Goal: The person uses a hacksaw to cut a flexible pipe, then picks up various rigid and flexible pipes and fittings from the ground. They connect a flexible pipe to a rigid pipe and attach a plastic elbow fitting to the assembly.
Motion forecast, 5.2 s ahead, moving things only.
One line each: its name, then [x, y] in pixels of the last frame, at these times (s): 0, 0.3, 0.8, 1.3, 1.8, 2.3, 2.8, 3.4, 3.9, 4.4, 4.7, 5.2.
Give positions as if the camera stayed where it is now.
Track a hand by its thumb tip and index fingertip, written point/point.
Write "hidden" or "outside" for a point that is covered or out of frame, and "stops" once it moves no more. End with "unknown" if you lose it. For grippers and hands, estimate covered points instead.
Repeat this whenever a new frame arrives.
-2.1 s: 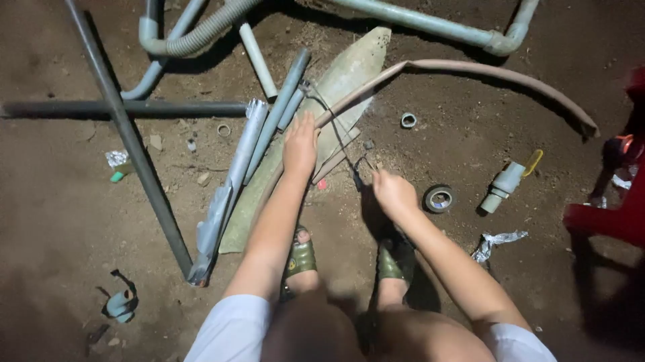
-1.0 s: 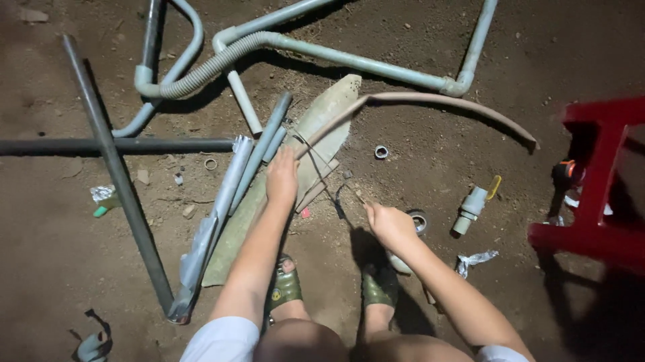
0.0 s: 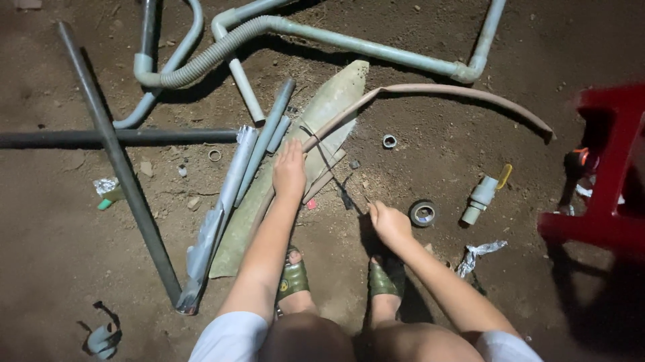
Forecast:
metal hacksaw: [344, 176] [327, 161] [332, 169] [326, 156] [334, 158] [348, 181] [335, 164] [331, 162] [358, 186] [344, 174] [338, 168] [357, 185]
right hand: [368, 205]/[374, 213] [349, 180]/[357, 186] [356, 196]/[363, 201] [340, 173]/[347, 179] [355, 183]/[362, 190] [376, 213]/[381, 221] [360, 190]/[367, 200] [354, 188]/[361, 197] [387, 225]/[393, 233] [371, 211]/[376, 214] [363, 199]/[369, 206] [385, 221]/[391, 229]

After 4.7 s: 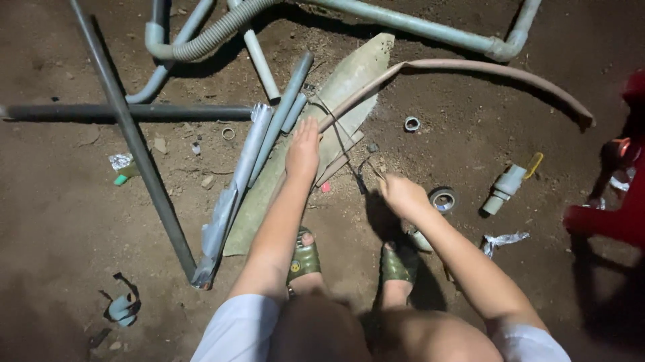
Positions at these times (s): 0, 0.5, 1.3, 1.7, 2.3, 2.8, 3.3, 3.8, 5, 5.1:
metal hacksaw: [355, 148] [374, 166] [365, 158] [351, 146] [343, 136] [354, 150] [361, 162] [344, 145] [345, 144] [360, 160]
right hand: [380, 182]/[386, 189] [403, 205]/[408, 212] [393, 191]/[399, 200] [374, 177]/[379, 186] [363, 161]/[370, 170] [382, 190]/[387, 195] [386, 200]/[390, 204] [368, 171]/[372, 175] [367, 173]/[371, 179] [386, 195]/[390, 201]

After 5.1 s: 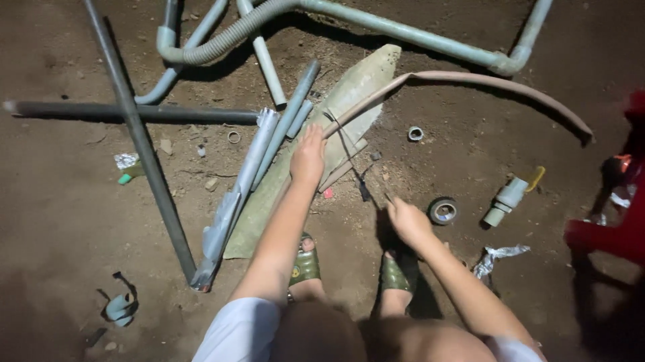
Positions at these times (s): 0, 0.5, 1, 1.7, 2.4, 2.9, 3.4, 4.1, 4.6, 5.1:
metal hacksaw: [365, 169] [357, 159] [349, 147] [358, 160] [372, 174] [359, 161] [346, 145] [354, 159] [350, 152] [348, 146]
right hand: [389, 205]/[393, 211] [382, 195]/[386, 202] [371, 171]/[373, 179] [383, 199]/[385, 206] [396, 212]/[399, 221] [384, 198]/[387, 206] [367, 172]/[371, 180] [377, 195]/[379, 202] [370, 179]/[374, 187] [364, 167]/[367, 175]

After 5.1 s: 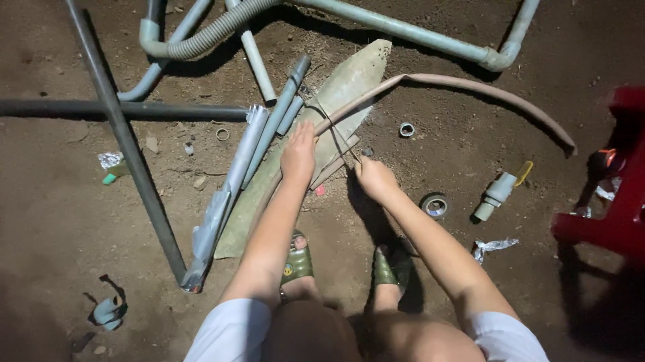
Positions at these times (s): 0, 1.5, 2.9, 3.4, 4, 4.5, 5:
metal hacksaw: [340, 141] [367, 159] [350, 157] [339, 148] [341, 148] [345, 155] [364, 172]
pinkish-brown flexible pipe: [386, 86] [405, 75] [383, 89] [382, 88] [386, 90] [384, 88] [381, 85]
left hand: [316, 139]/[311, 124] [329, 155]/[310, 150] [325, 143]/[320, 127] stops
right hand: [357, 161]/[360, 170] [416, 196]/[410, 195] [375, 189]/[379, 194] [359, 175]/[362, 179] [359, 174]/[363, 180] [369, 182]/[372, 184] [392, 206]/[395, 205]

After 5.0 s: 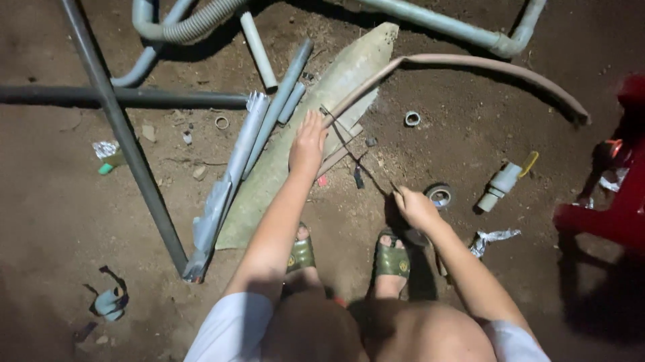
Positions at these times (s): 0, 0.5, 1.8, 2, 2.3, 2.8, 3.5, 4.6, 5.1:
metal hacksaw: [367, 161] [363, 155] [367, 165] [359, 154] [342, 140] [340, 138] [339, 136] [340, 137] [346, 143]
right hand: [395, 195]/[397, 195] [394, 192]/[397, 196] [393, 201]/[394, 202] [390, 190]/[392, 193] [368, 167]/[370, 171] [359, 162]/[364, 167] [356, 156]/[361, 162] [360, 160]/[362, 167] [367, 174]/[371, 178]

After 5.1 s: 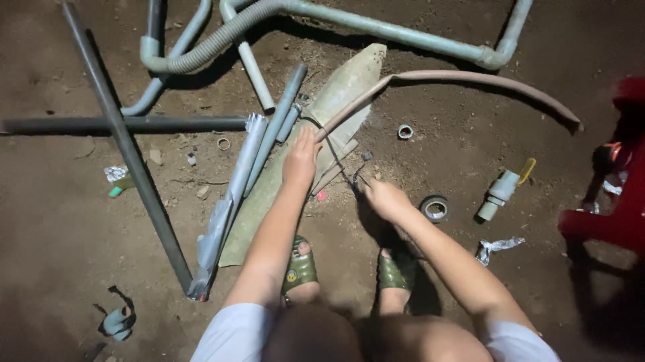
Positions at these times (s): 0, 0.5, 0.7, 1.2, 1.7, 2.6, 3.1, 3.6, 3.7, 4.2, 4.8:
metal hacksaw: [343, 157] [340, 155] [344, 163] [334, 150] [342, 167] [337, 154] [343, 158] [362, 173] [349, 164] [366, 179] [368, 187]
pinkish-brown flexible pipe: [377, 88] [384, 99] [383, 98] [378, 101] [367, 84] [376, 91] [371, 86] stops
right hand: [365, 186]/[369, 190] [359, 188]/[363, 195] [367, 200]/[371, 204] [352, 174]/[357, 178] [368, 200]/[371, 201] [357, 176]/[362, 180] [369, 186]/[376, 189] [391, 207]/[394, 210] [375, 193]/[379, 199] [394, 215]/[397, 222] [397, 223]/[402, 229]

